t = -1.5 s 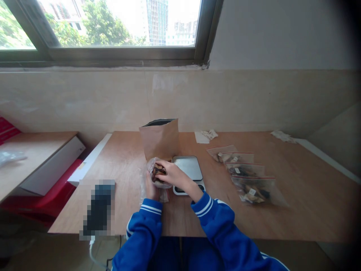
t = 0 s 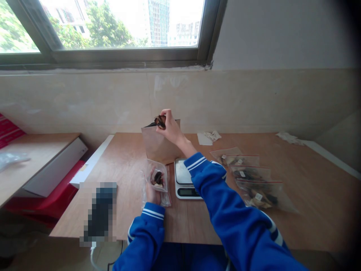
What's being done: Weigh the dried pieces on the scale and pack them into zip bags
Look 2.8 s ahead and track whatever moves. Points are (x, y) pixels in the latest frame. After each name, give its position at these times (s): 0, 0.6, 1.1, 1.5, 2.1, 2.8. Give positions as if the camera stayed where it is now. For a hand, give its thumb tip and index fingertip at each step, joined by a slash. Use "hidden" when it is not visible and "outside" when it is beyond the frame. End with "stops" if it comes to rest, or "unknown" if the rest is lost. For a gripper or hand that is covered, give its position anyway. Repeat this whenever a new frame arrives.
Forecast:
right hand: (159, 127)/(160, 115) (159, 131)/(153, 120) (159, 121)/(159, 112) (159, 130)/(158, 126) (168, 126)/(164, 128) (164, 125)/(160, 120)

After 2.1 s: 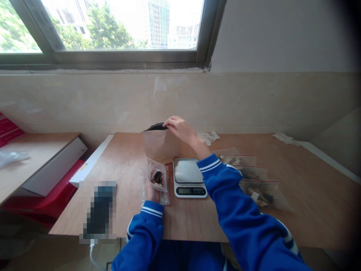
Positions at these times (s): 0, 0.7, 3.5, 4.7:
dark dried pieces: (157, 178) (158, 177) (159, 187) (160, 127)
right hand: (168, 126)/(163, 128) (164, 125)/(160, 120) (157, 190)/(154, 188) (156, 126)/(151, 123)

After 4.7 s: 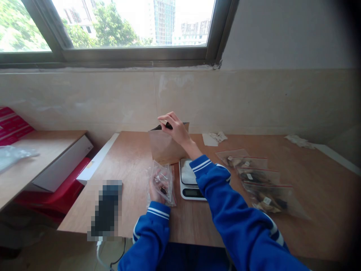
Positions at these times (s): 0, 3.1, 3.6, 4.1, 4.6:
clear zip bag with red seal: (162, 181) (176, 182) (198, 185) (182, 198) (166, 190)
left hand: (154, 175)/(160, 171) (164, 172)/(164, 172) (178, 175)/(178, 169) (159, 170)/(164, 173) (159, 182)/(156, 176)
right hand: (164, 125)/(158, 122) (180, 162)/(181, 163) (205, 164)/(203, 165) (192, 169)/(189, 167) (177, 165)/(175, 165)

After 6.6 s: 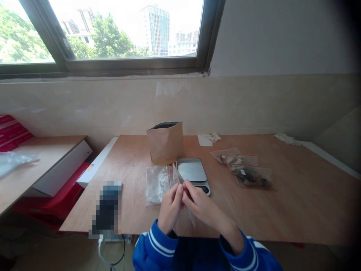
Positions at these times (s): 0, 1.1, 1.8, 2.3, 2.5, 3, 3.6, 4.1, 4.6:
clear zip bag with red seal: (183, 199) (177, 181) (165, 173) stops
handful of brown dried slices: hidden (171, 184) (167, 173) (167, 175) (168, 171) (173, 144) (159, 120) (165, 120) (164, 128)
left hand: (183, 186)/(186, 196) (163, 176)/(176, 173) (161, 171)/(165, 167) (160, 173)/(164, 169) (159, 172)/(165, 169) (159, 173)/(162, 168) stops
right hand: (182, 193)/(184, 197) (191, 163)/(193, 173) (163, 180)/(161, 170) (163, 181)/(159, 174) (164, 174)/(163, 168) (173, 141)/(176, 138) (158, 124)/(157, 119) (162, 125)/(162, 120) (158, 129)/(161, 130)

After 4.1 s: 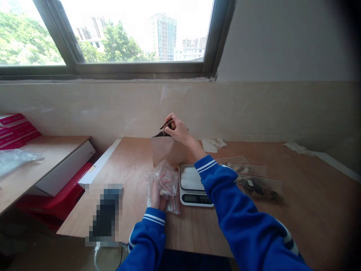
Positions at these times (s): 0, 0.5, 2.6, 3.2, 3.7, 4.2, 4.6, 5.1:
clear zip bag with red seal: (165, 180) (166, 180) (168, 185) (164, 182) (164, 182) (172, 185) (177, 178) (165, 188)
handful of brown dried slices: (170, 124) (169, 132) hidden hidden hidden hidden hidden hidden
right hand: (167, 129)/(167, 124) (162, 133)/(166, 134) unknown

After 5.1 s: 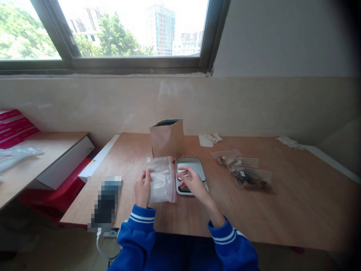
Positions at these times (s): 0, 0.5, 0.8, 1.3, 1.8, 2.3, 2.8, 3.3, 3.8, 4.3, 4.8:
clear zip bag with red seal: (161, 179) (161, 183) (162, 182) (157, 182) (154, 184) stops
clear zip bag with red seal: (252, 178) (253, 179) (255, 179) (254, 209) (218, 199) (190, 192) (178, 188) (179, 188) (178, 188) (180, 192) (186, 183)
left hand: (149, 170)/(154, 172) (155, 173)/(146, 169) (157, 169)/(146, 166) (171, 181)/(170, 173) (188, 184)/(190, 190) (184, 184)/(189, 187) (176, 179)/(180, 181) (178, 180)/(181, 182) (176, 179)/(179, 184) (181, 184)/(180, 193) (157, 174)/(161, 188)
right hand: (181, 173)/(180, 170) (245, 170)/(242, 165) (253, 170)/(252, 172) (261, 191)/(259, 188) (223, 183)/(217, 180) (187, 192)/(187, 184) (181, 186)/(183, 194) (179, 186)/(182, 194) (178, 188)/(184, 193) (182, 188)/(183, 196) (204, 167)/(206, 177)

